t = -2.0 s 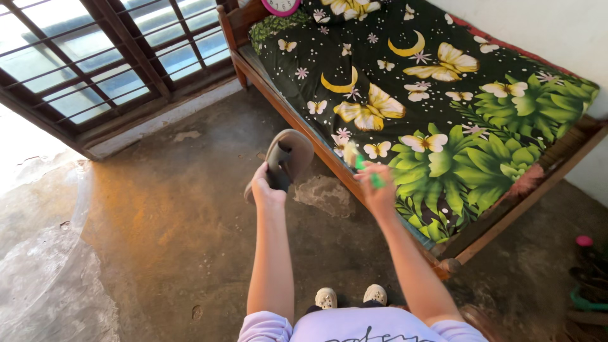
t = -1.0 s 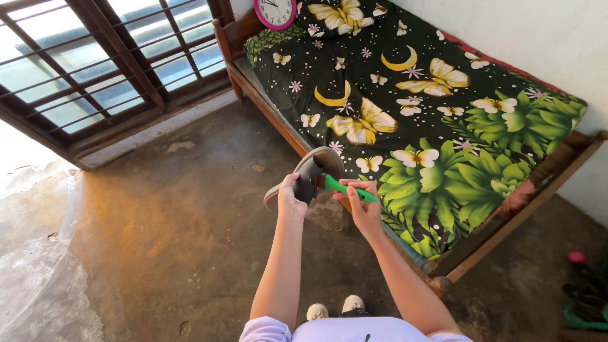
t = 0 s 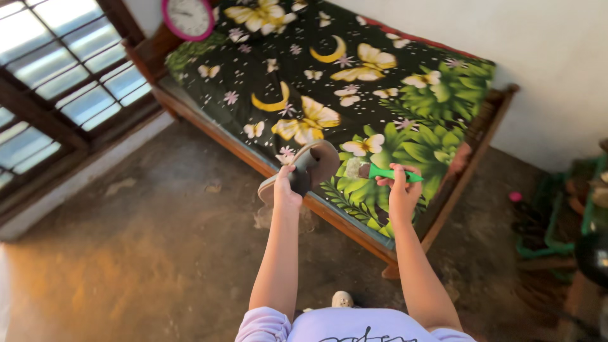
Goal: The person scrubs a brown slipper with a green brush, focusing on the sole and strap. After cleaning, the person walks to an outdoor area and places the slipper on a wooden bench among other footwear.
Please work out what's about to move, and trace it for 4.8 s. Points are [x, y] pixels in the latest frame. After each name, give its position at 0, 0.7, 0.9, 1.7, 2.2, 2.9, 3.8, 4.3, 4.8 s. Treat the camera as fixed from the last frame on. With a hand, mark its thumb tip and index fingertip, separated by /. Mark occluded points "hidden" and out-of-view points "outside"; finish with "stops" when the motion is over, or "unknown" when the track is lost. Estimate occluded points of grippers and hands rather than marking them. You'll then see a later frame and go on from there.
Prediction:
brown slipper with dark strap: [304, 172] [369, 195] [392, 211] [484, 300] outside outside outside outside [485, 313]
green-handled brush: [382, 172] [441, 238] [458, 264] outside outside outside outside outside outside
left hand: [293, 165]/[294, 164] [364, 182]/[364, 183] [386, 197]/[388, 198] [484, 284]/[484, 286] outside outside outside [496, 341]/[495, 341] [484, 299]/[486, 302]
right hand: [399, 168]/[397, 168] [469, 244]/[470, 244] [495, 275]/[495, 277] outside outside outside outside outside outside

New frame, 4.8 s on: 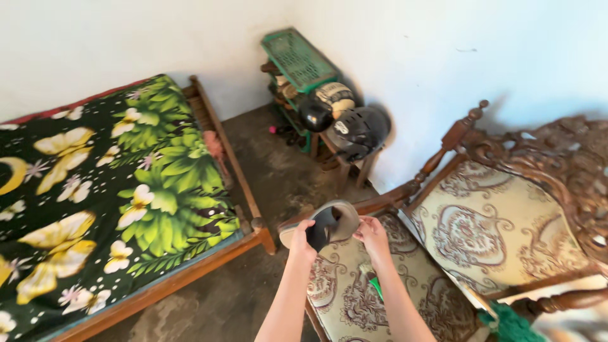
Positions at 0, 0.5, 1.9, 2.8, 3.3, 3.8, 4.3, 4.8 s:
brown slipper with dark strap: [321, 226] [254, 234] outside outside outside outside outside outside
left hand: [313, 221]/[316, 220] [242, 233]/[244, 230] outside outside outside outside outside outside
right hand: [361, 221]/[358, 218] [302, 229]/[300, 226] outside outside outside outside outside outside

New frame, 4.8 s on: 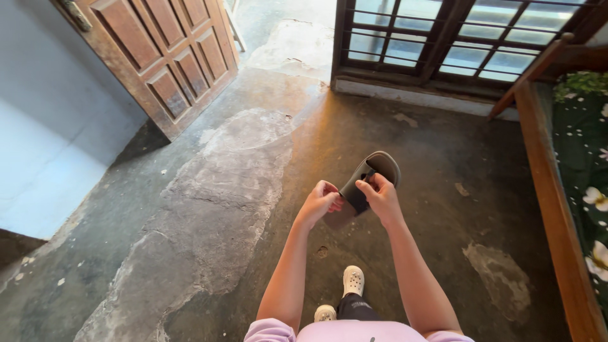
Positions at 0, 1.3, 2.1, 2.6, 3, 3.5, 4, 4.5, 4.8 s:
brown slipper with dark strap: [360, 188] [362, 139] [387, 123] [385, 120] [379, 109] [365, 89] [364, 67] [366, 49] [365, 46]
left hand: [336, 193]/[336, 190] [346, 144]/[351, 139] [373, 119]/[375, 124] [372, 116]/[373, 124] [369, 108]/[366, 117] [355, 87]/[355, 93] [356, 66]/[354, 74] [358, 48]/[357, 56] [357, 44]/[357, 51]
right hand: [360, 182]/[363, 187] [369, 155]/[385, 151] [403, 128]/[409, 133] [400, 125]/[405, 130] [394, 113]/[398, 119] [377, 90]/[383, 100] [376, 67]/[382, 76] [377, 48]/[383, 55] [376, 43]/[382, 52]

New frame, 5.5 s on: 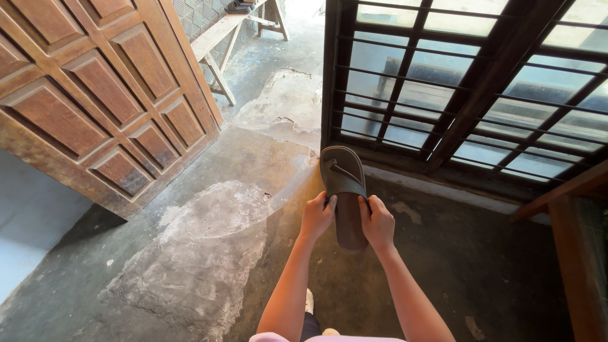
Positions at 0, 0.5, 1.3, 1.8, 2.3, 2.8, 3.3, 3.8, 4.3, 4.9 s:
brown slipper with dark strap: [346, 198] [337, 169] [316, 146] [309, 138] [318, 124] [329, 116] [335, 111] [333, 105] [321, 87] [305, 77]
left hand: [335, 195]/[334, 202] [328, 168]/[328, 171] [307, 147]/[308, 146] [300, 140]/[301, 142] [309, 125]/[310, 130] [322, 115]/[321, 121] [327, 110]/[327, 116] [326, 104]/[325, 111] [314, 85]/[314, 91] [298, 75]/[298, 81]
right hand: [361, 198]/[370, 210] [350, 173]/[359, 182] [328, 151]/[336, 159] [320, 142]/[328, 149] [329, 126]/[336, 134] [340, 116]/[347, 123] [346, 110]/[353, 117] [344, 103]/[351, 111] [331, 87]/[338, 94] [314, 76]/[321, 83]

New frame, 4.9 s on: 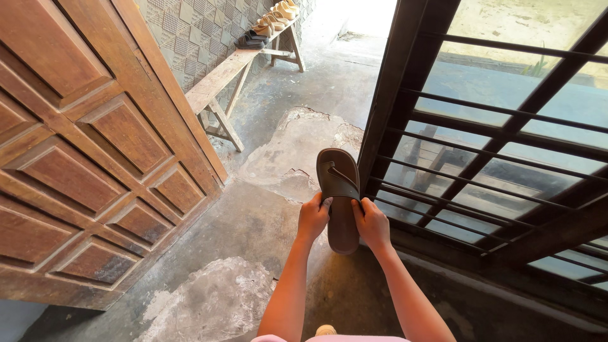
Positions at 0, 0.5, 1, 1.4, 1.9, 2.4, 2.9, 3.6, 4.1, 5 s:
brown slipper with dark strap: [340, 199] [332, 188] [335, 165] [334, 141] [334, 127] [336, 122] [324, 114] [306, 94] [300, 88] [292, 69]
left hand: [330, 197]/[330, 202] [322, 188]/[322, 191] [326, 165]/[326, 170] [326, 139]/[326, 145] [327, 126]/[327, 131] [328, 121]/[328, 126] [317, 112]/[317, 120] [300, 90]/[299, 97] [294, 84]/[293, 92] [286, 66]/[286, 73]
right hand: [355, 202]/[363, 210] [345, 191]/[354, 199] [349, 167]/[355, 173] [348, 142]/[353, 148] [347, 128]/[352, 132] [348, 123]/[353, 127] [337, 113]/[343, 118] [319, 97]/[323, 101] [313, 91]/[316, 93] [302, 71]/[306, 73]

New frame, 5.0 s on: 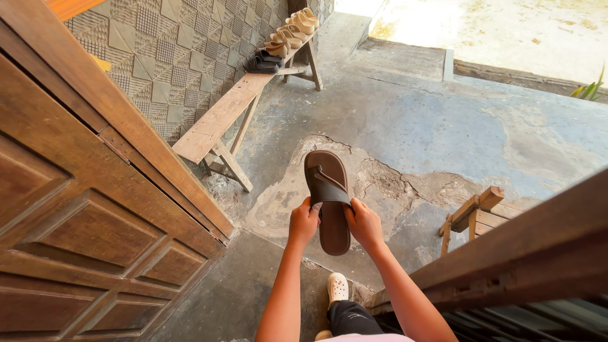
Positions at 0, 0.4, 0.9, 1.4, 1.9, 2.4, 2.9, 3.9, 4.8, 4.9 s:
brown slipper with dark strap: [330, 201] [333, 166] [346, 140] [351, 122] [349, 108] [344, 97] [346, 92] [365, 81] [369, 74] [368, 73]
left hand: [320, 201]/[319, 207] [327, 167]/[326, 173] [340, 140]/[340, 145] [345, 122]/[345, 126] [343, 107]/[342, 113] [337, 96]/[336, 103] [340, 89]/[339, 95] [359, 79]/[358, 85] [363, 71]/[363, 75] [363, 70]/[362, 74]
right hand: [347, 207]/[352, 208] [349, 170]/[355, 172] [360, 141]/[365, 143] [364, 123]/[369, 125] [362, 108]/[366, 111] [356, 98]/[359, 101] [358, 93]/[361, 97] [376, 82]/[380, 86] [379, 75]/[383, 80] [378, 74]/[381, 79]

